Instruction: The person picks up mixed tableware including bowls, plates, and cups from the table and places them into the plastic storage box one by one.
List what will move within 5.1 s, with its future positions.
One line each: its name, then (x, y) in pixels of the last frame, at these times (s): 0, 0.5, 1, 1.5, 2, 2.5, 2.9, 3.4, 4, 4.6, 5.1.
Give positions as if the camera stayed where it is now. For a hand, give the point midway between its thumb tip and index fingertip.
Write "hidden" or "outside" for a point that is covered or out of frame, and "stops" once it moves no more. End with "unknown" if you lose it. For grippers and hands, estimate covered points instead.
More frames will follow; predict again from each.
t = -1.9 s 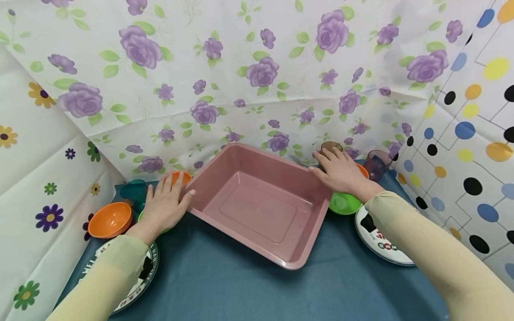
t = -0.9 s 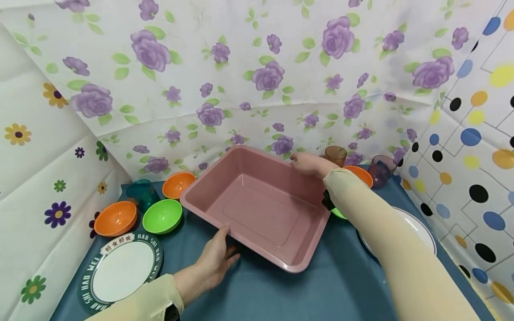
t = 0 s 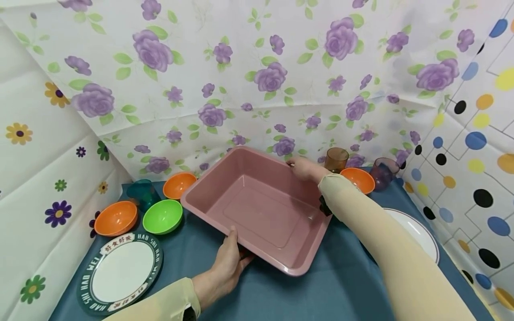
left hand: (236, 225) (232, 225) (224, 226) (218, 223) (216, 218) (214, 212) (216, 206) (215, 201) (218, 196) stops
right hand: (284, 165) (283, 168) (286, 173) (288, 179) (294, 185) (298, 186) (302, 189) (306, 192) stops

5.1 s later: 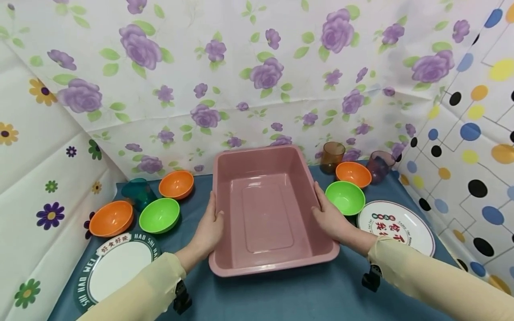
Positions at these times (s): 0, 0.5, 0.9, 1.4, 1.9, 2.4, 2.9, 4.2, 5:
left hand: (216, 197) (216, 192) (216, 191) (217, 190) (222, 191) (245, 219) (240, 199) (217, 174) (219, 174)

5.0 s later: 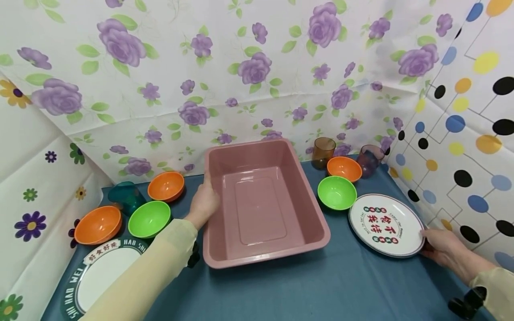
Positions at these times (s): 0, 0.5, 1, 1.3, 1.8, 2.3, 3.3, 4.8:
white plate with red characters: (387, 223) (386, 223) (386, 222) (384, 221) (390, 222) (400, 216) (333, 177) (264, 172)

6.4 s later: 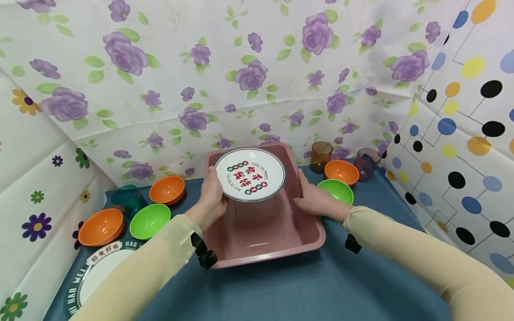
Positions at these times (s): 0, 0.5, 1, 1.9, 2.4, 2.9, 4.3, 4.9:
white plate with red characters: (250, 175) (256, 174) (257, 177) (252, 190) stops
left hand: (217, 167) (230, 166) (239, 170) (239, 183) (239, 184) (223, 177) (209, 190) (161, 210)

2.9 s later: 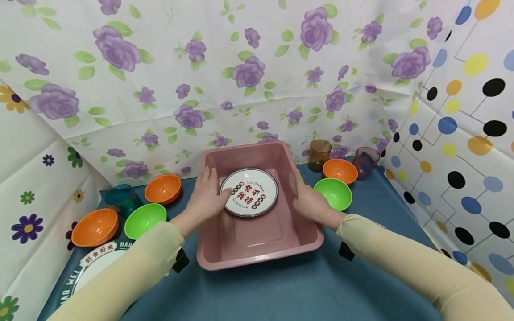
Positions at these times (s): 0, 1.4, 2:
left hand: (219, 177) (205, 190) (156, 211)

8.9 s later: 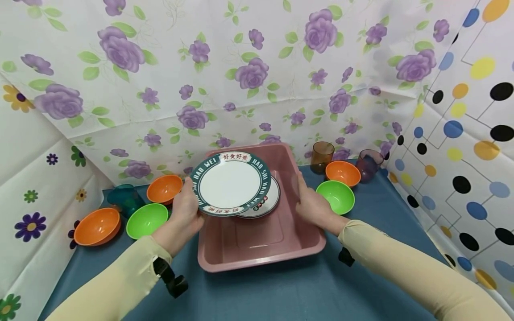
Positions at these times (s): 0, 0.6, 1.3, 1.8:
white plate with green lettered rim: (230, 184) (251, 178) (253, 178) (257, 178)
left hand: (193, 175) (213, 172) (215, 171) (218, 170)
right hand: (294, 185) (294, 185) (297, 171) (286, 158)

